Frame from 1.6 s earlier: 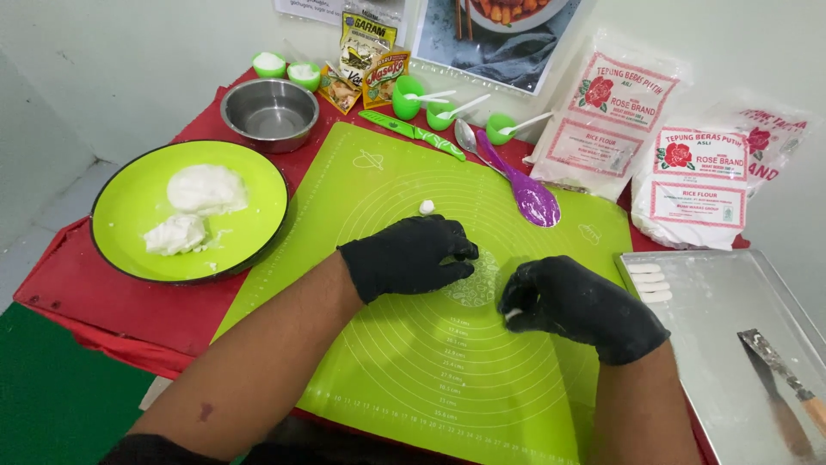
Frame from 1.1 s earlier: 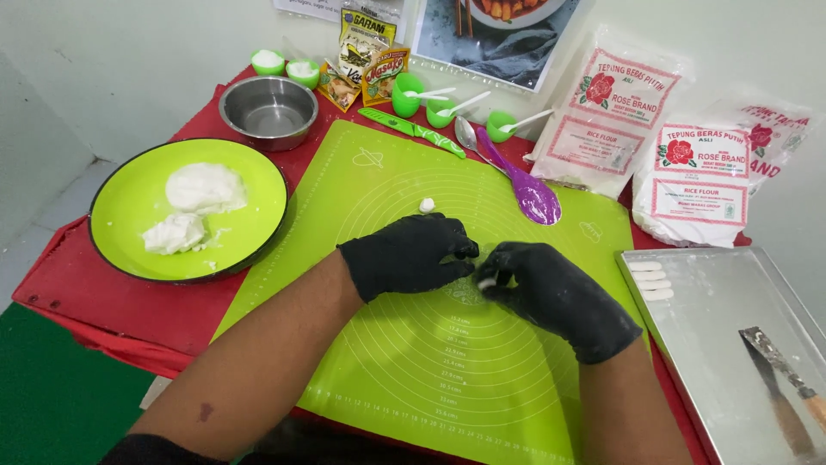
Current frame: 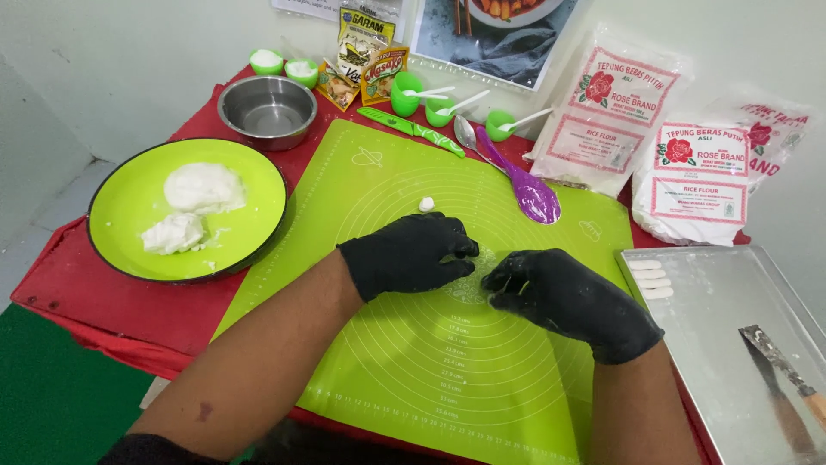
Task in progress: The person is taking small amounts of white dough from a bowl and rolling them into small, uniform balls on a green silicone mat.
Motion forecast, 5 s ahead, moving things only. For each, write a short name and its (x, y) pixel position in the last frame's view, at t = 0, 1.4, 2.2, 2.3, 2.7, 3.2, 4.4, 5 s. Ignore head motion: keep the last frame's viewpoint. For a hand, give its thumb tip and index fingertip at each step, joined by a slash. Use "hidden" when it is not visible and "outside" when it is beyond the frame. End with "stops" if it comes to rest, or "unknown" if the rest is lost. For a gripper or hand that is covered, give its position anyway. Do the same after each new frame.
small white dough piece: hidden (474, 306) (459, 320) (456, 291) (449, 287) (444, 293) (421, 298) (420, 299)
left hand: (475, 267)/(464, 260) (473, 264)/(463, 261) (465, 257)/(458, 258) (467, 255)/(459, 257) (461, 249)/(447, 255) (458, 251)/(448, 255) (458, 241)/(459, 235) (458, 238)/(461, 228)
right hand: (487, 302)/(492, 294) (464, 321)/(478, 306) (446, 320)/(451, 305) (446, 298)/(448, 291) (440, 300)/(451, 284) (436, 298)/(439, 289) (424, 311)/(418, 292) (420, 306)/(416, 292)

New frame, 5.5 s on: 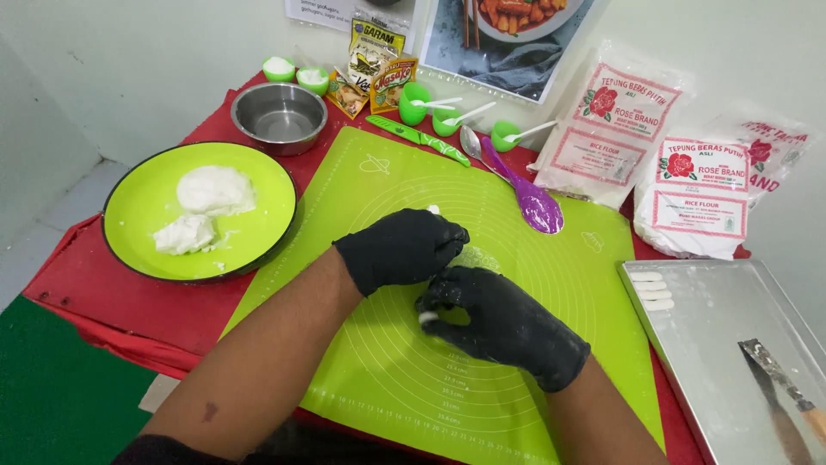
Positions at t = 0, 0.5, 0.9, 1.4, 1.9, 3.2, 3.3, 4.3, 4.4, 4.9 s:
small white dough piece: (427, 318) (426, 313) (433, 305) (500, 228) hidden (496, 231) stops
left hand: (461, 247)/(461, 240) (460, 247)/(460, 240) (461, 249)/(460, 243) (495, 218)/(512, 216) (506, 238)/(509, 225) (508, 244)/(513, 232) (509, 239)/(513, 232) (503, 226)/(513, 215) (505, 226)/(517, 217) (505, 227)/(513, 224)
right hand: (419, 321)/(421, 304) (422, 321)/(424, 303) (428, 315)/(437, 296) (489, 237)/(505, 217) (490, 232)/(498, 220) (490, 232)/(490, 205) (488, 233)/(490, 194) (490, 231)/(499, 202) (493, 231)/(503, 209) (490, 229)/(500, 212)

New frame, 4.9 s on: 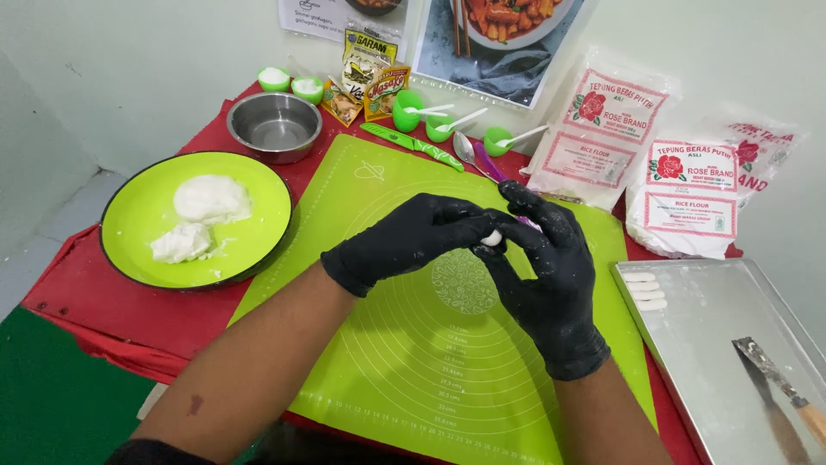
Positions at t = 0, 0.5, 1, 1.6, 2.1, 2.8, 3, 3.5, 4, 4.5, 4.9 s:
small white dough piece: (492, 239) (497, 240) (493, 236) (498, 229) (480, 265) (457, 266) (462, 276) (443, 280) (424, 293) (432, 294) (439, 280)
left hand: (497, 230)/(505, 227) (497, 236)/(501, 235) (500, 246)/(501, 235) (499, 229)/(497, 240) (465, 236)/(456, 237) (455, 237)/(442, 241) (453, 238)/(449, 233) stops
right hand: (482, 232)/(491, 216) (482, 231)/(490, 217) (483, 233)/(495, 226) (484, 230)/(490, 212) (480, 273)/(471, 253) (457, 275)/(455, 260) (465, 282)/(463, 270) (445, 288)/(444, 270) (421, 299)/(428, 287) (428, 300)/(427, 283) (433, 296)/(431, 279)

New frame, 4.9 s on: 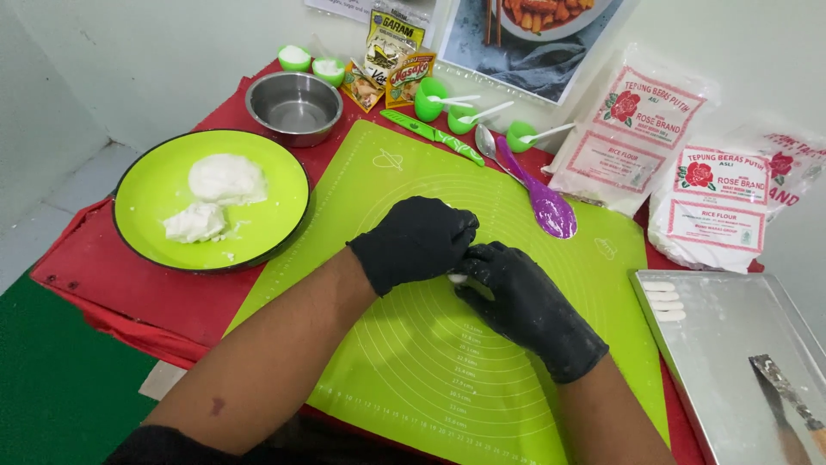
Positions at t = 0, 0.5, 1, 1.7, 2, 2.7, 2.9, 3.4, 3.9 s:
small white dough piece: (457, 278) (455, 283) (459, 281) (487, 283) (487, 277) (483, 276) (473, 268) (479, 282) (488, 299)
right hand: (450, 294)/(449, 276) (447, 294)/(448, 276) (454, 294)/(454, 277) (481, 290)/(473, 273) (490, 291)/(477, 272) (479, 287)/(484, 268) (491, 272)/(480, 257) (482, 298)/(475, 275) (489, 306)/(481, 285)

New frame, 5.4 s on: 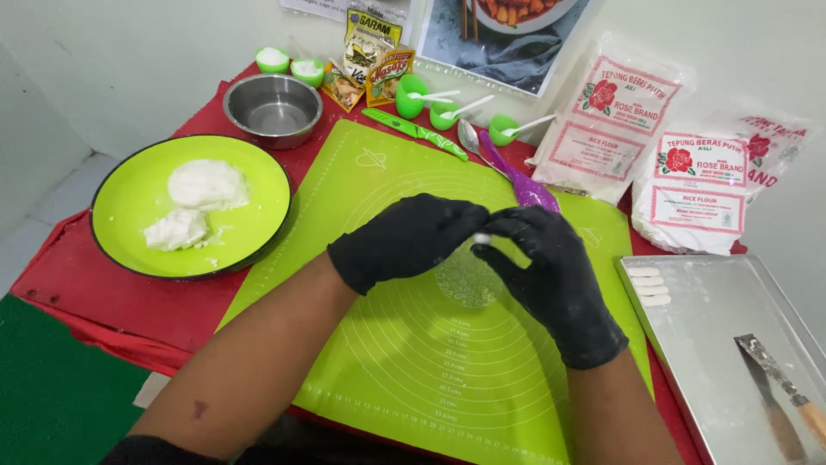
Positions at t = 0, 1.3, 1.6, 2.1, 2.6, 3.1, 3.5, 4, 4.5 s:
small white dough piece: (481, 239) (492, 226) (495, 225) (494, 227) (497, 235) (501, 244) (499, 231) (501, 233) hidden
left hand: (478, 216)/(481, 223) (496, 240)/(497, 231) (502, 238)/(501, 230) (499, 239)/(497, 225) (499, 236)/(495, 240) (502, 236)/(500, 246) (501, 236)/(500, 239) (500, 226)/(504, 234) (502, 243)/(500, 235)
right hand: (473, 251)/(479, 235) (483, 230)/(494, 209) (487, 227)/(492, 210) (485, 230)/(493, 214) (481, 232)/(481, 214) (477, 237)/(497, 221) (480, 236)/(493, 216) (488, 229)/(492, 213) (484, 229)/(490, 220)

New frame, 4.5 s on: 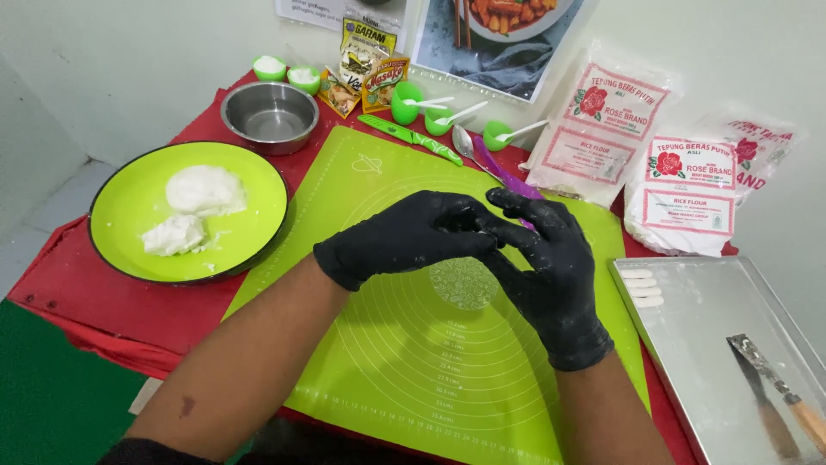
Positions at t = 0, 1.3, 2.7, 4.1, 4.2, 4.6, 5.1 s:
left hand: (495, 245)/(494, 237) (494, 248)/(498, 235) (484, 252)/(488, 236) (487, 253)/(488, 239) (487, 250)/(486, 241) (490, 235)/(492, 240) (483, 217)/(486, 230)

